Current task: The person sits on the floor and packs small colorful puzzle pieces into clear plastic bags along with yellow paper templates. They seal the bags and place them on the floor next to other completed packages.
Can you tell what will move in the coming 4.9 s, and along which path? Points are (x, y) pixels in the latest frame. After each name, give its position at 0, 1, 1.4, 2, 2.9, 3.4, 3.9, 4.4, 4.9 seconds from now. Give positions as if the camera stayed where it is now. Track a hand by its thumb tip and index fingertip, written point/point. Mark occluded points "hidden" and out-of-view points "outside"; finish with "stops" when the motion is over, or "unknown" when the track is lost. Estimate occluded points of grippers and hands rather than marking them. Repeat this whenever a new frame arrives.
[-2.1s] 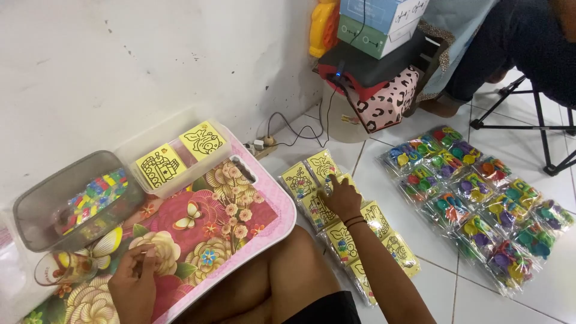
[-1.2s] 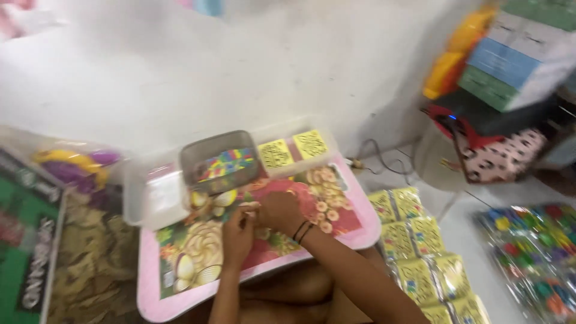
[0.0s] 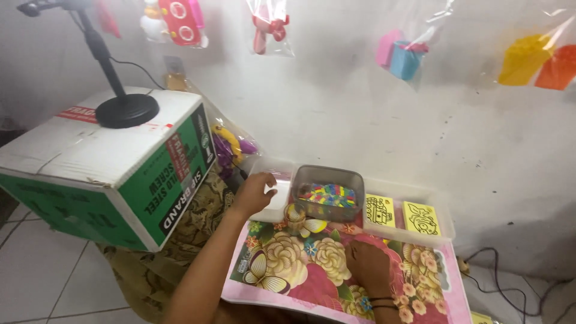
clear plastic bag: hidden (277, 192) (281, 176) (366, 244) (351, 241) (349, 246) (349, 248) (350, 243) (348, 241)
left hand: (273, 193)/(273, 186) (275, 201)/(268, 198) (284, 170)/(283, 168) (351, 262)/(353, 258) (330, 252)/(332, 224) (326, 241)/(327, 244) (327, 240)/(321, 250) stops
right hand: (350, 249)/(355, 255) (351, 245)/(358, 254) (355, 241)/(357, 247) (381, 246)/(381, 235) (378, 237)/(379, 235) (379, 239)/(378, 239) (381, 242)/(379, 246) (384, 243)/(372, 244) (370, 248)/(369, 260)

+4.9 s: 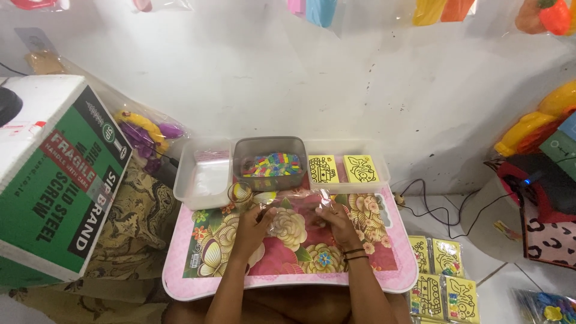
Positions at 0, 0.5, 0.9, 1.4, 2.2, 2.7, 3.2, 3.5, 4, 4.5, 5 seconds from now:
left hand: (273, 210)/(274, 222) (272, 208)/(271, 225) (270, 208)/(269, 224) (268, 209)/(269, 224) (269, 209)/(269, 225) (270, 211)/(272, 221) (271, 211)/(267, 222) (270, 210)/(269, 219) (268, 210)/(268, 216) (264, 208)/(266, 218) (261, 208)/(265, 217)
right hand: (316, 210)/(317, 221) (322, 205)/(317, 221) (329, 201)/(310, 199) (329, 203)/(316, 201) (323, 205)/(327, 223) (324, 201)/(312, 209) (327, 201)/(315, 204) (330, 197)/(319, 201) (334, 195)/(324, 196) (331, 197)/(326, 196) (352, 186)/(348, 183)

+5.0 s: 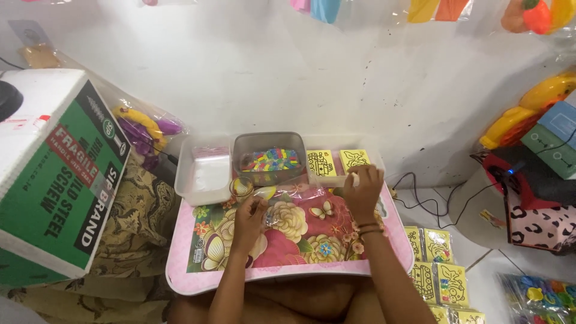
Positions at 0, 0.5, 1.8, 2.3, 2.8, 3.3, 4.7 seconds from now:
yellow fish template card: (355, 159) (355, 159) (363, 151) (351, 182) (346, 179) (346, 183) (335, 193)
right hand: (352, 176)/(349, 173) (347, 168)/(355, 158) (365, 143)/(359, 143) (354, 186)/(350, 173) (353, 184)/(361, 176) (355, 183)/(365, 174) (347, 184)/(351, 175)

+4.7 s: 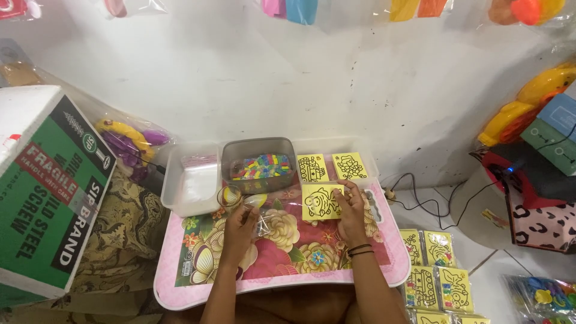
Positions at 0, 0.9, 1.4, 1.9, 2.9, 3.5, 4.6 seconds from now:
yellow fish template card: (322, 202) (320, 204) (317, 206) (313, 209) (300, 209) (294, 210) (291, 216)
left hand: (256, 209)/(262, 219) (260, 209)/(262, 225) (263, 212)/(265, 226) (263, 214)/(267, 226) (259, 212)/(264, 224) (269, 219)/(267, 222) (269, 222)/(268, 221)
right hand: (337, 191)/(341, 182) (334, 191)/(336, 183) (330, 193)/(331, 184) (318, 202)/(327, 185) (316, 200)/(322, 187) (320, 200)/(318, 193) (309, 210)/(312, 199)

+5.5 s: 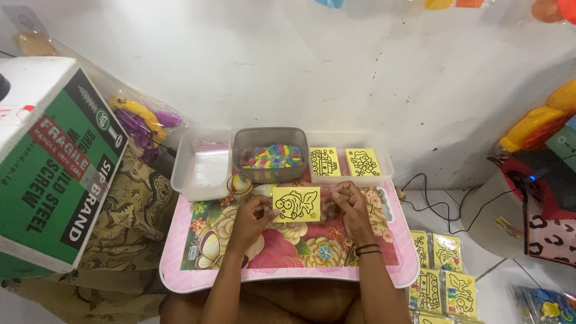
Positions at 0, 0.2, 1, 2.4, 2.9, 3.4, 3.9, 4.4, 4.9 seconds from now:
clear plastic bag: (302, 204) (302, 205) (296, 205) (296, 203) (296, 202) (295, 204) (295, 206) (288, 206) (287, 204)
yellow fish template card: (296, 204) (294, 205) (288, 206) stops
left hand: (279, 210)/(277, 205) (281, 211)/(276, 206) (278, 210)/(275, 197) (274, 206)/(265, 191) (273, 207)/(267, 193) (274, 207)/(269, 193) (276, 208)/(273, 194) stops
right hand: (334, 191)/(335, 188) (331, 194)/(332, 190) (325, 199)/(332, 201) (337, 192)/(334, 199) (346, 189)/(340, 194) (358, 186)/(352, 189) (319, 142)/(316, 147) (259, 150)/(278, 168) (255, 153)/(279, 175)

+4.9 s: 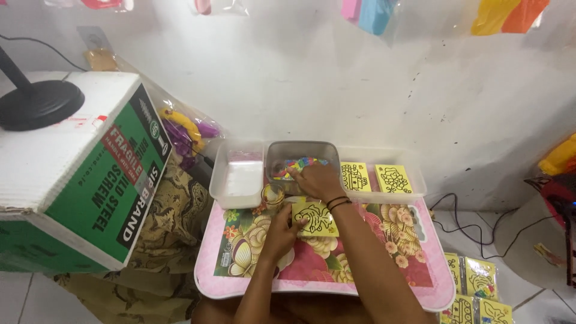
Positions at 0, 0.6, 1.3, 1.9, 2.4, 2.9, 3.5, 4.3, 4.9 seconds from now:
clear plastic bag: (317, 219) (315, 219) (326, 218) (326, 224) (326, 230) (322, 238) stops
yellow fish template card: (315, 219) (312, 219) (313, 218) (314, 225) (316, 230) (313, 238) (311, 239) (310, 238) (316, 239)
small packet of colorful pieces: hidden (295, 171) (375, 209) (352, 213) (343, 221) (325, 227) (321, 229) stops
left hand: (305, 221)/(305, 211) (302, 222)/(301, 209) (305, 221)/(302, 209) (307, 225)/(304, 211) (308, 230)/(307, 218) (310, 234)/(308, 229) (310, 233)/(308, 231) (308, 235)/(306, 231) (311, 231)/(307, 238)
right hand: (289, 167)/(309, 189) (295, 166)/(308, 187) (381, 208)/(392, 201) (338, 220)/(350, 202) (330, 227)/(335, 226) (329, 231)/(337, 230) (329, 233)/(337, 234) (327, 233)/(330, 231) (327, 231)/(327, 230)

